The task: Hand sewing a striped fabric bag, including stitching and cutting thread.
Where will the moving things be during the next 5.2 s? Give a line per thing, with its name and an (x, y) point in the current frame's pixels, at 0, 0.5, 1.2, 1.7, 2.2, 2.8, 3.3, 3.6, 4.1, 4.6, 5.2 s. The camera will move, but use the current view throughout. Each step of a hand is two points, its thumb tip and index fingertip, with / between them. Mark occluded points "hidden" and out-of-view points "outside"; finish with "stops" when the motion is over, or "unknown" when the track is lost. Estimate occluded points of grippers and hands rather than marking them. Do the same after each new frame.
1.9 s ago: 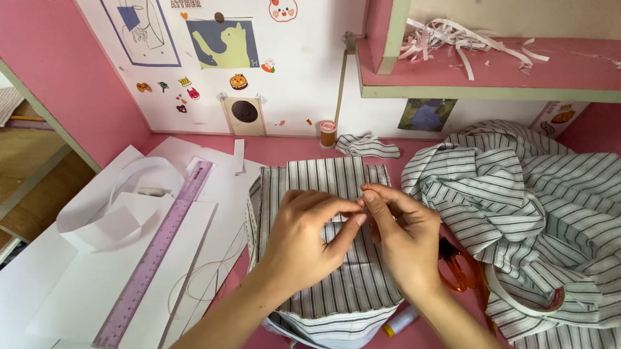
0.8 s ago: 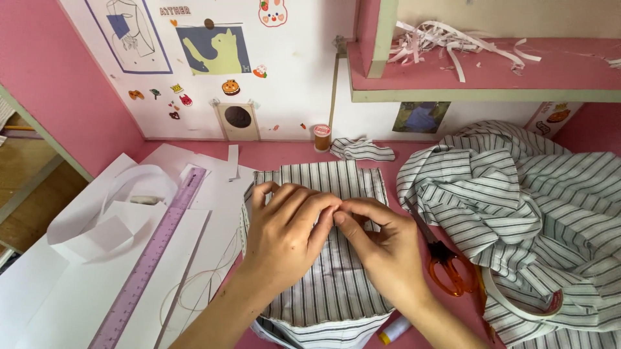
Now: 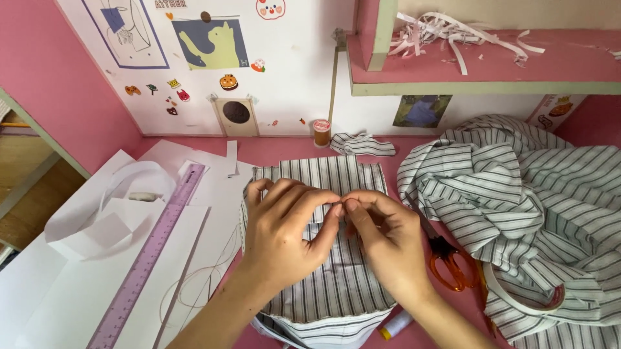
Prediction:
left hand: (335, 203)/(332, 203) (339, 204)/(337, 206) (336, 200)/(333, 202) (323, 195)/(328, 195) (336, 199)/(331, 208) (341, 201)/(339, 199) (339, 202)/(336, 202) (339, 203)/(336, 203) (340, 205)/(335, 206) (328, 200)/(329, 207) (338, 208)/(337, 196)
right hand: (350, 205)/(341, 201) (350, 215)/(343, 204) (348, 213)/(338, 203) (351, 212)/(344, 200) (352, 208)/(343, 203) (350, 213)/(341, 198) (349, 214)/(344, 201) (352, 215)/(344, 199) (351, 218)/(347, 200) (353, 219)/(345, 203) (354, 213)/(350, 199)

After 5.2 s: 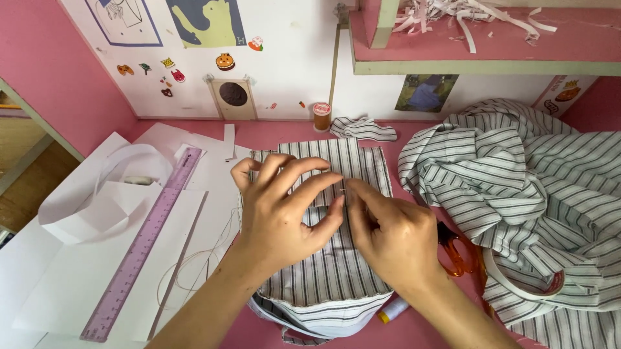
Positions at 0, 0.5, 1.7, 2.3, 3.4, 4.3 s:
thin sewing thread: (343, 186) (341, 190) (340, 193) (315, 181) (339, 186) (337, 186)
left hand: (339, 190)/(339, 178) (337, 190)/(335, 192) (331, 187)/(332, 194) (302, 163)/(300, 163) (335, 187)/(336, 181) (332, 178)/(334, 180)
right hand: (356, 196)/(352, 182) (351, 200)/(348, 183) (353, 196)/(349, 175) (355, 194)/(348, 188) (353, 191)/(348, 181) (343, 196)/(336, 183)

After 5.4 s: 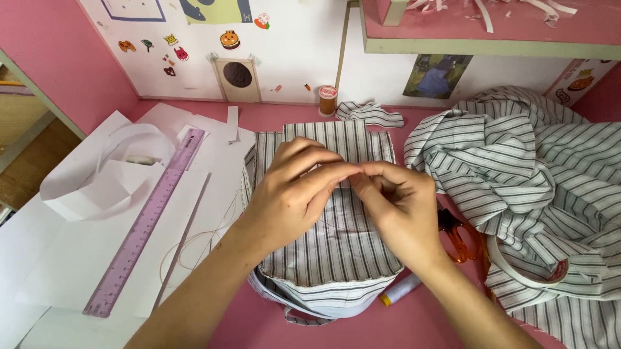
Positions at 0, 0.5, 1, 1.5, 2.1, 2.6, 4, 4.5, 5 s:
thin sewing thread: (357, 172) (347, 172) (350, 168) (354, 166) (348, 165) (346, 164) (354, 177) (364, 177) (365, 177)
small sewing needle: hidden (353, 174) (353, 167) (352, 166) (350, 165) (348, 165) (348, 164) (360, 156) (361, 154)
left hand: (340, 171)/(355, 161) (340, 168)/(337, 171) (345, 169)/(342, 171) (348, 166)/(353, 159) (342, 164)/(345, 162) (338, 160)/(348, 159) (364, 192)/(348, 150) (367, 205)/(348, 159) (363, 207)/(353, 161)
right hand: (353, 174)/(343, 175) (353, 180)/(356, 160) (360, 173)/(353, 169) (360, 172)/(351, 167) (356, 174)/(344, 170) (352, 175)/(346, 167) (356, 176)/(350, 165) (368, 167)/(358, 159) (368, 165)/(361, 154)

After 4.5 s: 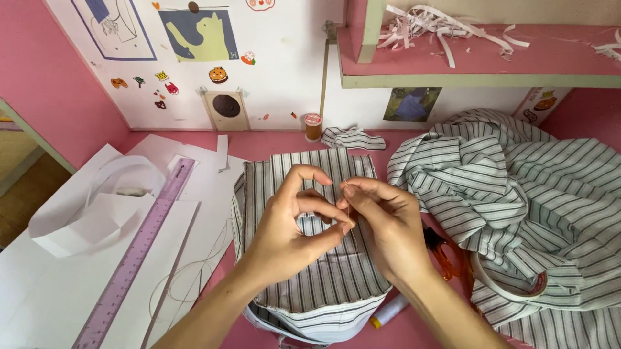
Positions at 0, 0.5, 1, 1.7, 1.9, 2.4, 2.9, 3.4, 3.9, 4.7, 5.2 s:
thin sewing thread: (345, 204) (348, 203) (336, 190) (330, 193) (326, 196) (330, 197) (326, 198) (331, 196) (330, 199) (331, 199) (330, 208)
left hand: (350, 231)/(330, 188) (346, 232)/(334, 190) (331, 194)/(334, 188) (321, 193)/(329, 190) (317, 193)/(322, 193) (324, 195)/(327, 193) (321, 190)/(317, 198) (327, 194)/(325, 194) (328, 196)/(323, 198) (325, 197)/(325, 197) (322, 197)/(320, 204)
right hand: (349, 194)/(340, 187) (350, 192)/(343, 181) (342, 196)/(335, 188) (331, 204)/(324, 189) (329, 207)/(323, 195) (332, 201)/(322, 195) (333, 204)/(324, 197) (336, 204)/(327, 190) (340, 205)/(328, 194) (340, 204)/(327, 197) (344, 210)/(329, 206)

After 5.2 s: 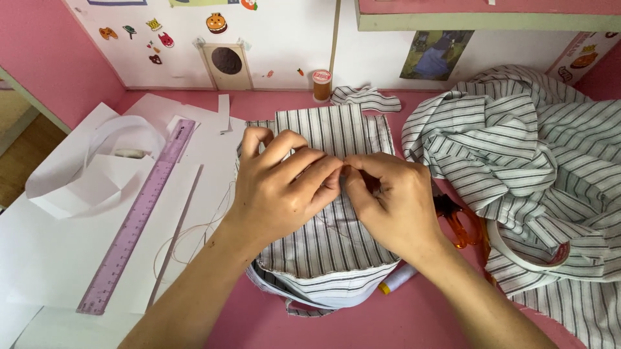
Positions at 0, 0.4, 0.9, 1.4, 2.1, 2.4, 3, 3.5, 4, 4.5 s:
thin sewing thread: (342, 170) (323, 172) (340, 164) (336, 162) (344, 159) (343, 161) (341, 164) stops
left hand: (333, 156)/(331, 164) (304, 135)/(309, 145) (333, 159)/(336, 160) (329, 155)/(330, 161) (339, 155)/(340, 155) (340, 155)/(337, 158) (333, 160)/(334, 160) (331, 160)/(330, 162) (334, 163)/(335, 157) (331, 162)/(327, 170)
right hand: (357, 173)/(340, 167) (347, 177)/(332, 166) (352, 171)/(337, 165) (343, 171)/(336, 161) (353, 163)/(339, 152) (355, 169)/(340, 160) (355, 171)/(342, 164) (351, 174)/(333, 161) (349, 172)/(330, 162) (346, 174)/(332, 175)

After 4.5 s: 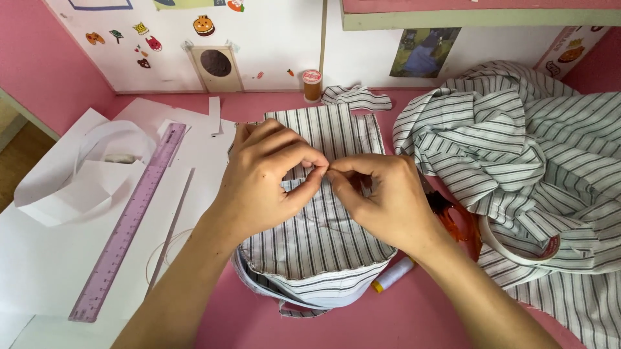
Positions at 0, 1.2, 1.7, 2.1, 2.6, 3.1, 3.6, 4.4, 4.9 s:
thin sewing thread: (327, 168) (328, 159) (330, 158) (329, 160) (327, 162) (314, 174) (329, 159) (326, 161) (325, 163)
small sewing needle: (329, 168) (332, 157) (333, 156) hidden hidden hidden (331, 158) hidden hidden
left hand: (320, 162)/(316, 170) (321, 157)/(320, 165) (324, 157)/(325, 161) (322, 158)/(323, 162) (324, 161)/(322, 163) (317, 174)/(313, 173) (325, 158)/(323, 163) (320, 166)/(325, 162) (319, 165)/(319, 168)
right hand: (335, 174)/(321, 176) (335, 163)/(328, 161) (338, 162)/(332, 158) (340, 164)/(333, 162) (337, 166)/(327, 161) (325, 181)/(311, 167) (336, 163)/(327, 170) (335, 166)/(323, 168) (335, 168)/(328, 165)

